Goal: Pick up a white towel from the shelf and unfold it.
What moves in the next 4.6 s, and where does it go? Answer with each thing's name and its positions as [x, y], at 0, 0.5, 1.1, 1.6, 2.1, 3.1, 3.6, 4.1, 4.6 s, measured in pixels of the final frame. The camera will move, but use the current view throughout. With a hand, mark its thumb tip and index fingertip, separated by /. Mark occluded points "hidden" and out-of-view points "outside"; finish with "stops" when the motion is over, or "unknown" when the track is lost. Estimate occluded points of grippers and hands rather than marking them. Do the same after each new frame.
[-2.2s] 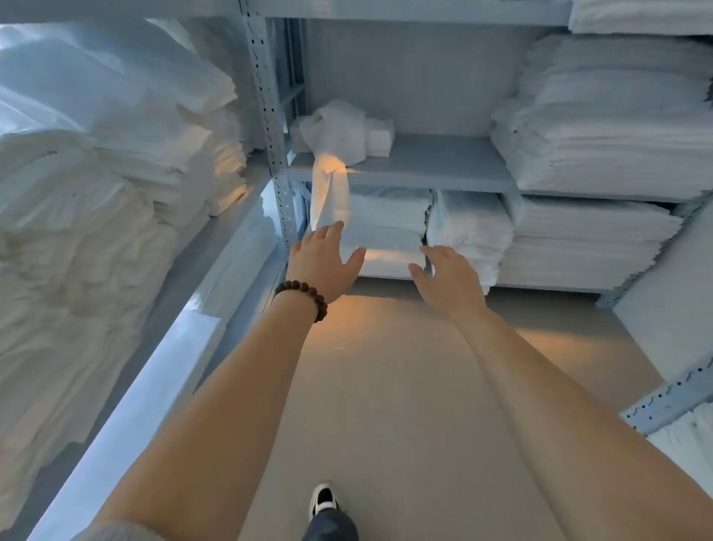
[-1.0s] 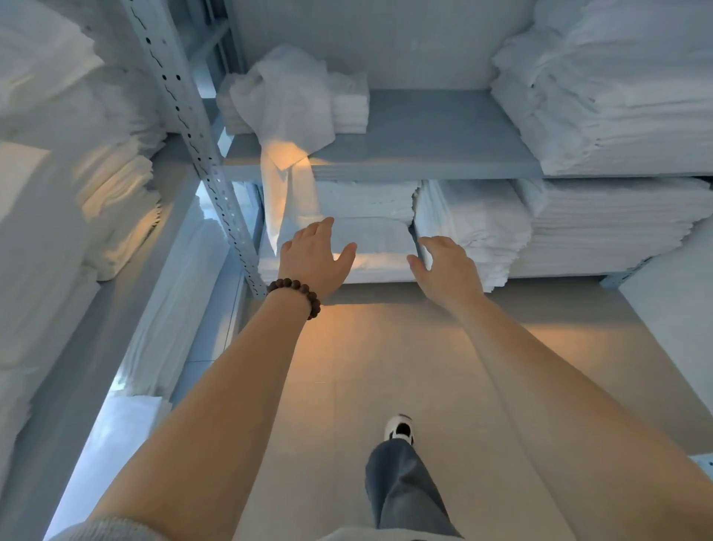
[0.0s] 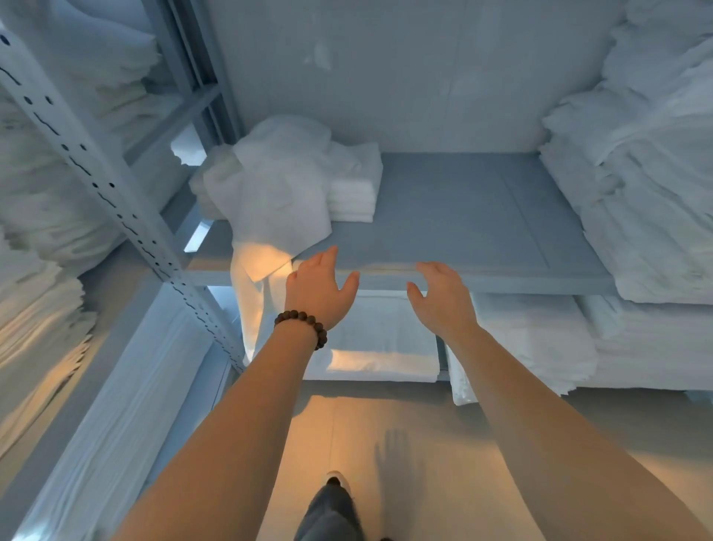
white towel: [278, 190] [278, 190] [278, 190] [278, 190] [284, 190] [279, 164] [326, 167] [378, 178] [368, 168]
left hand: [355, 269]/[333, 245] [335, 201]/[320, 185] [328, 160]/[317, 147] [309, 150]/[294, 137] [277, 209]/[275, 163] [313, 145]/[325, 138] [424, 142]/[437, 137] [524, 142]/[533, 137] [533, 108]/[531, 114]
right hand: [410, 281]/[418, 263] [374, 216]/[382, 204] [362, 173]/[369, 163] [336, 163]/[340, 148] [301, 202]/[282, 170] [370, 132]/[359, 125] [484, 135]/[470, 126] [580, 140]/[569, 131] [527, 123]/[534, 106]

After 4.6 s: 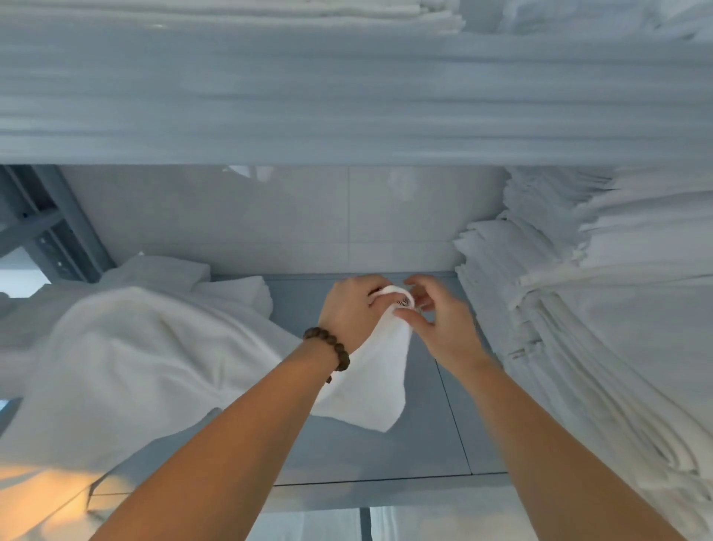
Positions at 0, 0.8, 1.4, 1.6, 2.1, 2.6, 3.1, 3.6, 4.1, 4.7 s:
white towel: [184, 363] [186, 370] [183, 365] [181, 366] [203, 350] [319, 382] [372, 382] [370, 377] [348, 391] [344, 365]
left hand: [397, 292]/[398, 299] [325, 346]/[323, 345] [373, 279]/[370, 282] [362, 297]/[363, 294] [313, 321]/[310, 321] [410, 275]/[414, 279] [419, 299]/[417, 293] [346, 309]/[340, 312] [364, 290]/[367, 305] [312, 300]/[334, 295]
right hand: [395, 308]/[402, 285] [437, 289]/[427, 286] [373, 293]/[373, 294] [384, 288]/[383, 290] [465, 283]/[465, 294] [408, 286]/[404, 282] [457, 294]/[460, 302] [477, 304]/[476, 312] [366, 307]/[364, 305] [407, 281]/[406, 288]

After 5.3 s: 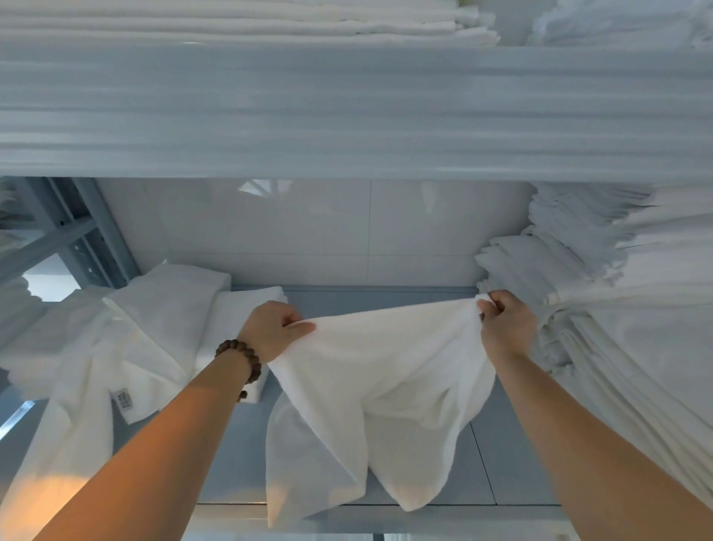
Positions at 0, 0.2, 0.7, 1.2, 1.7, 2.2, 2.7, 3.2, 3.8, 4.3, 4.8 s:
white towel: [373, 385] [374, 389] [364, 401] [361, 400] [359, 396] [372, 436] [437, 513] outside outside outside outside
left hand: [310, 321]/[296, 334] [322, 311]/[316, 328] [382, 305]/[393, 298] [402, 308]/[401, 310] [397, 267]/[383, 285] [416, 260]/[405, 282] [434, 253]/[422, 272] [158, 260]/[170, 275] outside [25, 428]/[43, 440] [119, 411]/[129, 420]
right hand: [485, 304]/[484, 315] [462, 302]/[464, 310] [391, 303]/[387, 296] [396, 308]/[394, 310] [411, 332]/[422, 318] [446, 362]/[448, 350] [467, 447]/[502, 498] [448, 489]/[500, 524] [437, 449]/[431, 439] [500, 380]/[497, 371] [564, 414]/[556, 395]

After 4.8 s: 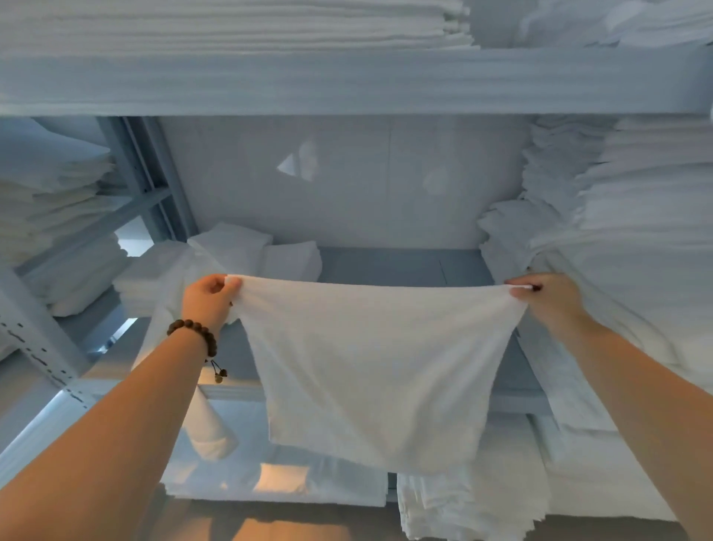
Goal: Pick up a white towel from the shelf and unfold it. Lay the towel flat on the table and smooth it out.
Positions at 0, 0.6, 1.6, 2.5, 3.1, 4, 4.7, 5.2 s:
white towel: [377, 368] [373, 349] [396, 351] [411, 364] [410, 348] [407, 345] [399, 328] [399, 328]
left hand: [235, 275]/[239, 283] [239, 251]/[241, 258] [296, 268]/[287, 266] [363, 309]/[361, 290] [384, 302]/[374, 286] [369, 347]/[365, 327] [384, 340]/[379, 321] [400, 370]/[386, 339]
right hand: [515, 289]/[512, 281] [534, 289]/[519, 286] [532, 280]/[532, 275] [458, 310]/[462, 291] [435, 301]/[442, 289] [442, 353]/[448, 337] [409, 337]/[413, 321] [453, 365]/[458, 347]

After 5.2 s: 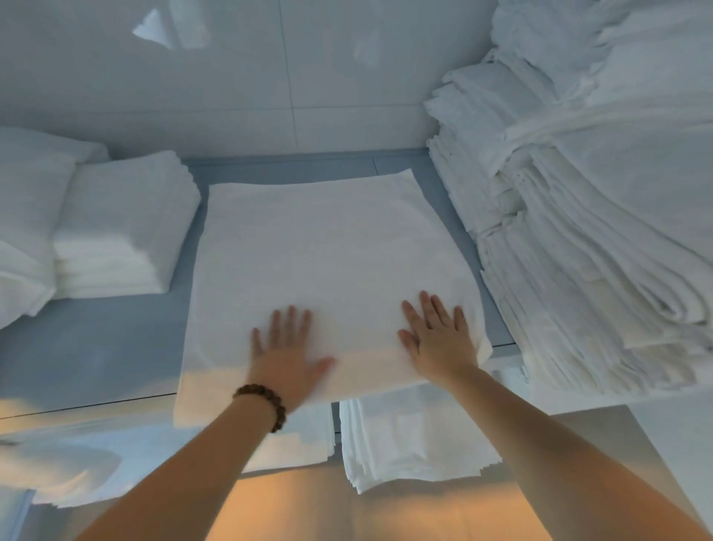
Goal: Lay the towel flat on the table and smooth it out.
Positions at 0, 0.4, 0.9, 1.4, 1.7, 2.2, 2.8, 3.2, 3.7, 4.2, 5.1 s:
white towel: [323, 284] [325, 291] [329, 292] [329, 294] [335, 295] [339, 296] [338, 286] [337, 270] [330, 268] [331, 268] [337, 271]
left hand: [328, 351]/[304, 306] [396, 381]/[424, 333] [427, 362]/[446, 325] [435, 362]/[448, 328] [441, 367]/[453, 331] [449, 374]/[437, 333] [304, 338]/[289, 306] [280, 326]/[269, 293] [284, 345]/[272, 310] [267, 349]/[251, 316] [281, 389]/[271, 338]
right hand: [403, 328]/[408, 299] [461, 350]/[464, 319] [485, 359]/[483, 365] [501, 323]/[488, 329] [522, 320]/[515, 339] [451, 349]/[453, 318] [343, 336]/[342, 305] [322, 322]/[328, 289] [344, 332]/[350, 299] [436, 337]/[448, 307] [446, 371]/[427, 331]

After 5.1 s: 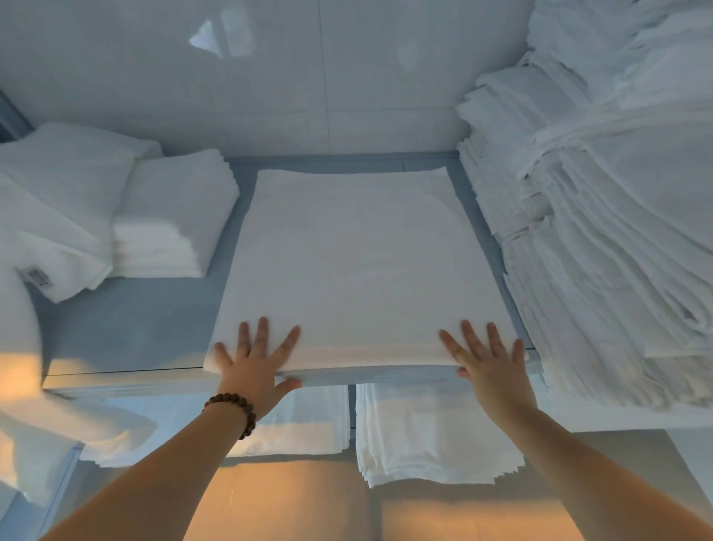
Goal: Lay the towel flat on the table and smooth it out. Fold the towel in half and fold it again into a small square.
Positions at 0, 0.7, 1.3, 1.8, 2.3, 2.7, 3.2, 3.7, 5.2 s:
white towel: [359, 265] [360, 303] [349, 402] [370, 444] [374, 328] [378, 328] [378, 337] [372, 335] [342, 310]
left hand: [300, 372]/[293, 324] [205, 414]/[250, 378] [142, 455]/[148, 447] [68, 400]/[107, 384] [212, 246]/[212, 254] [253, 259]/[256, 262] [267, 264]/[275, 253] [356, 290]/[345, 264] [351, 327]/[345, 296]
right hand: [460, 370]/[444, 330] [534, 411]/[494, 367] [623, 502]/[604, 463] [707, 438]/[673, 385] [550, 256]/[545, 257] [499, 269]/[499, 270] [477, 275]/[477, 269] [377, 290]/[381, 267] [381, 326]/[386, 295]

